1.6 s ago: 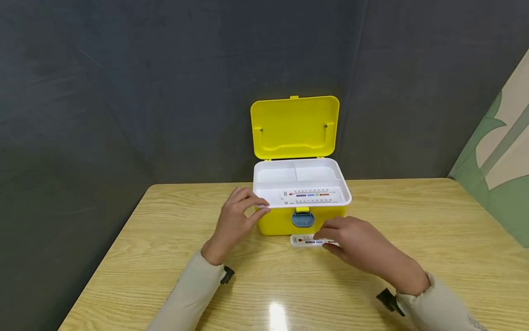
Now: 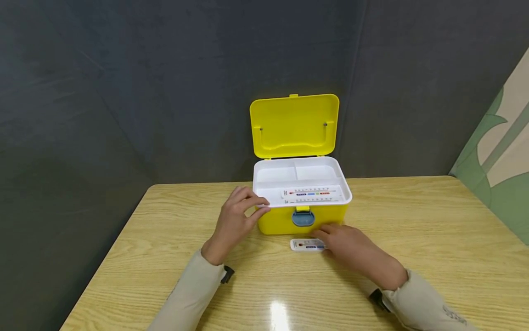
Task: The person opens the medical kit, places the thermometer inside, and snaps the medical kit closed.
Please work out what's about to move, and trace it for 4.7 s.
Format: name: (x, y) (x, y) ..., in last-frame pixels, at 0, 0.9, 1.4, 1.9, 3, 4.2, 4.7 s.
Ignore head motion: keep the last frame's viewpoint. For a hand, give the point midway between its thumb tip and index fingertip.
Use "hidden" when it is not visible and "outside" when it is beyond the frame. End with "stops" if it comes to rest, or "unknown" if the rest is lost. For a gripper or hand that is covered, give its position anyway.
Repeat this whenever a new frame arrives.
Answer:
white thermometer: (317, 245) (318, 247) (319, 249) (316, 247) (319, 241) (322, 234) (322, 224)
right hand: (325, 244) (328, 250) (329, 251) (326, 247) (330, 243) (336, 235) (335, 226)

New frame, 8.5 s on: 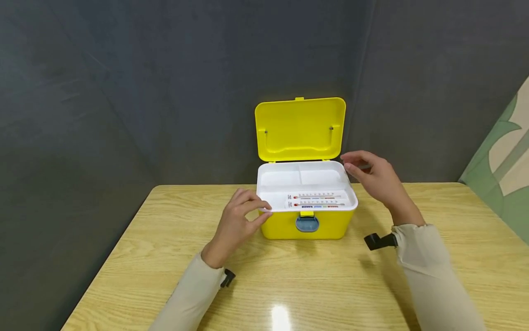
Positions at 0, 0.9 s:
right hand: (350, 162) (346, 146)

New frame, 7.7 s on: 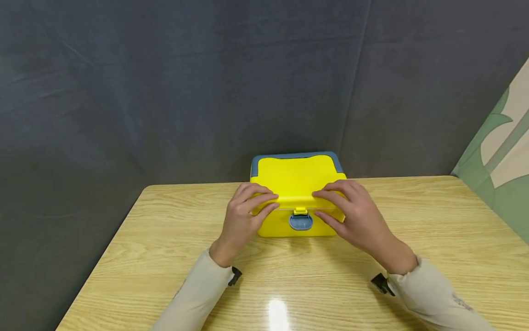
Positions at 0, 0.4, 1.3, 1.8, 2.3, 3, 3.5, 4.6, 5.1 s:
right hand: (320, 205) (318, 205) (319, 206) (319, 206) (318, 210) (309, 219) stops

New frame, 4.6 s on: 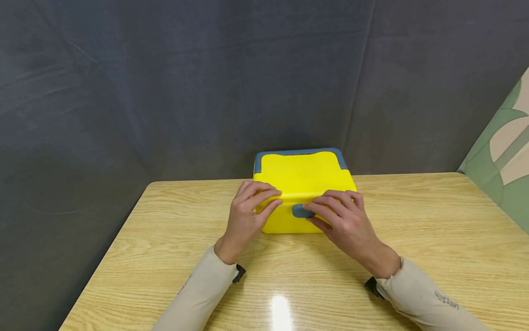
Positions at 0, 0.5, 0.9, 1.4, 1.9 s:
right hand: (313, 214) (313, 214) (313, 213) (314, 213) (335, 193)

